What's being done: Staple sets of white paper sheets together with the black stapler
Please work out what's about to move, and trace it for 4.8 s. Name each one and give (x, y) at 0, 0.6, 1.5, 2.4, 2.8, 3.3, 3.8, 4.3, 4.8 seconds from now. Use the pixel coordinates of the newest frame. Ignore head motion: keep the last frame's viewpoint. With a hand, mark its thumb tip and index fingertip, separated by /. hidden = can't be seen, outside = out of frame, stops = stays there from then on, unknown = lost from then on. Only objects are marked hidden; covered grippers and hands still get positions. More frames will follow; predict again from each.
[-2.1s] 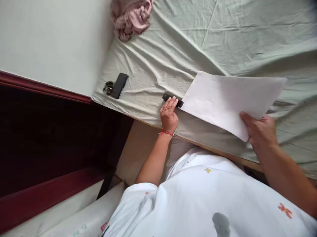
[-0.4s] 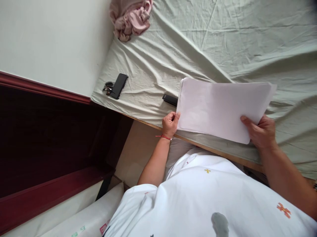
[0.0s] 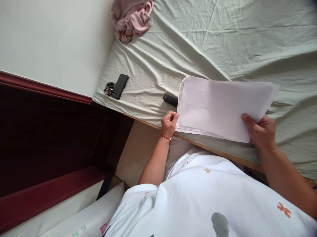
stack of white paper sheets: (223, 109) (227, 105) (231, 100) (226, 106) (227, 106) stops
right hand: (242, 115)/(243, 115) (246, 113)/(247, 112) (248, 112)/(249, 112) (246, 114)/(245, 114) (246, 114)/(244, 115) (247, 114)/(245, 113) stops

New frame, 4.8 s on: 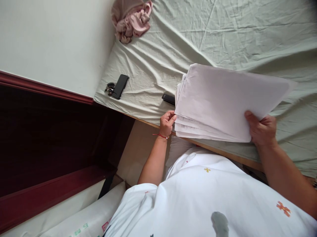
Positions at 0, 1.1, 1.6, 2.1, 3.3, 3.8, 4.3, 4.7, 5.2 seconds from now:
stack of white paper sheets: (226, 103) (223, 108) (221, 109) (220, 109) (226, 108) (225, 109) (227, 111) (231, 102) (230, 103)
left hand: (177, 116)/(177, 115) (175, 114)/(176, 113) (178, 117)/(176, 111) (179, 115)/(177, 113) (183, 121)/(180, 117) (184, 120)/(179, 110) (185, 121)/(181, 117) (183, 114)/(183, 113) (183, 117)/(181, 115)
right hand: (246, 112)/(245, 111) (242, 114)/(243, 115) (241, 115)/(242, 115) (241, 115)/(242, 113) (234, 125)/(240, 120) (231, 124)/(237, 116) unknown

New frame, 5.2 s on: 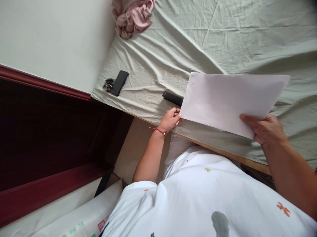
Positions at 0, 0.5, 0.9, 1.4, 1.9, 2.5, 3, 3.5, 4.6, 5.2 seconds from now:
stack of white paper sheets: (231, 103) (233, 101) (231, 98) (230, 98) (229, 99) (230, 97) (229, 97) (240, 97) (216, 109) (215, 108)
left hand: (184, 115)/(182, 113) (181, 113)/(179, 111) (179, 108)/(178, 111) (180, 107)/(178, 109) (172, 111)/(179, 99) (172, 107)/(181, 98) (174, 107)/(181, 100) (177, 111)/(176, 97) (179, 111)/(176, 118) (175, 111)/(173, 118)
right hand: (239, 115)/(244, 111) (239, 114)/(246, 109) (238, 112)/(245, 109) (235, 112)/(243, 109) (233, 114)/(239, 110) (233, 112)/(239, 110) (233, 113)/(239, 110) (244, 116)/(254, 113) (237, 115)/(241, 120) (239, 114)/(240, 119)

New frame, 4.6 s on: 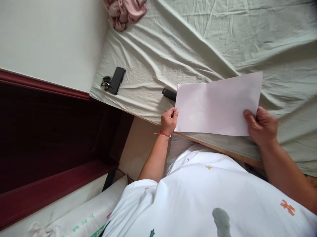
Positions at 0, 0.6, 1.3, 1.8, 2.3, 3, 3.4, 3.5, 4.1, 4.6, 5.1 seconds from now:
stack of white paper sheets: (219, 107) (218, 105) (223, 102) (225, 99) (226, 97) (224, 98) (227, 96) (228, 94) (229, 93) (232, 92) (232, 92)
left hand: (179, 109)/(177, 116) (176, 109)/(174, 116) (178, 113)/(177, 109) (177, 109)/(175, 114) (177, 111)/(174, 117) (178, 110)/(175, 113) (180, 113)/(176, 115) (180, 112)/(175, 116) (179, 113)/(176, 116) (181, 117)/(178, 115) (178, 112)/(173, 119)
right hand: (243, 112)/(247, 118) (245, 111)/(245, 117) (253, 109)/(252, 111) (255, 107)/(253, 111) (256, 106)/(253, 109) unknown

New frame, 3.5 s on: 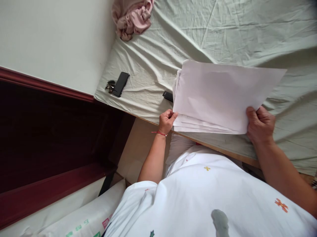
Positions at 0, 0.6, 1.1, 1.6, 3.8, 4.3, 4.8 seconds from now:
stack of white paper sheets: (223, 97) (224, 96) (227, 94) (226, 94) (218, 102) stops
left hand: (179, 113)/(175, 117) (178, 114)/(175, 117) (180, 117)/(177, 116) (178, 113)/(173, 119) (173, 109)/(170, 117) (174, 109)/(170, 117) (177, 111)/(178, 111)

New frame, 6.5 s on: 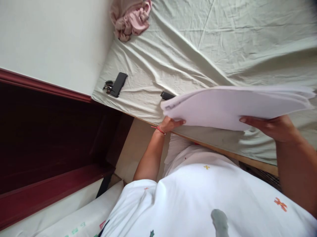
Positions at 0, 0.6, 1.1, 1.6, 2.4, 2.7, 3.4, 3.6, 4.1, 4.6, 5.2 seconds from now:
stack of white paper sheets: (232, 107) (230, 116) (229, 100) (226, 104) (224, 100) stops
left hand: (187, 122)/(183, 113) (188, 120)/(189, 118) (184, 112)/(185, 112) (181, 113)/(179, 108) (170, 111)/(171, 102) (173, 110)/(178, 98) (172, 112)/(178, 99) (173, 112)/(178, 100) (173, 114)/(179, 101) stops
right hand: (239, 121)/(245, 111) (241, 120)/(241, 115) (240, 113)/(244, 112) (241, 112)/(244, 109) (237, 110)/(240, 106) (237, 109)/(240, 107) (235, 111)/(238, 110) stops

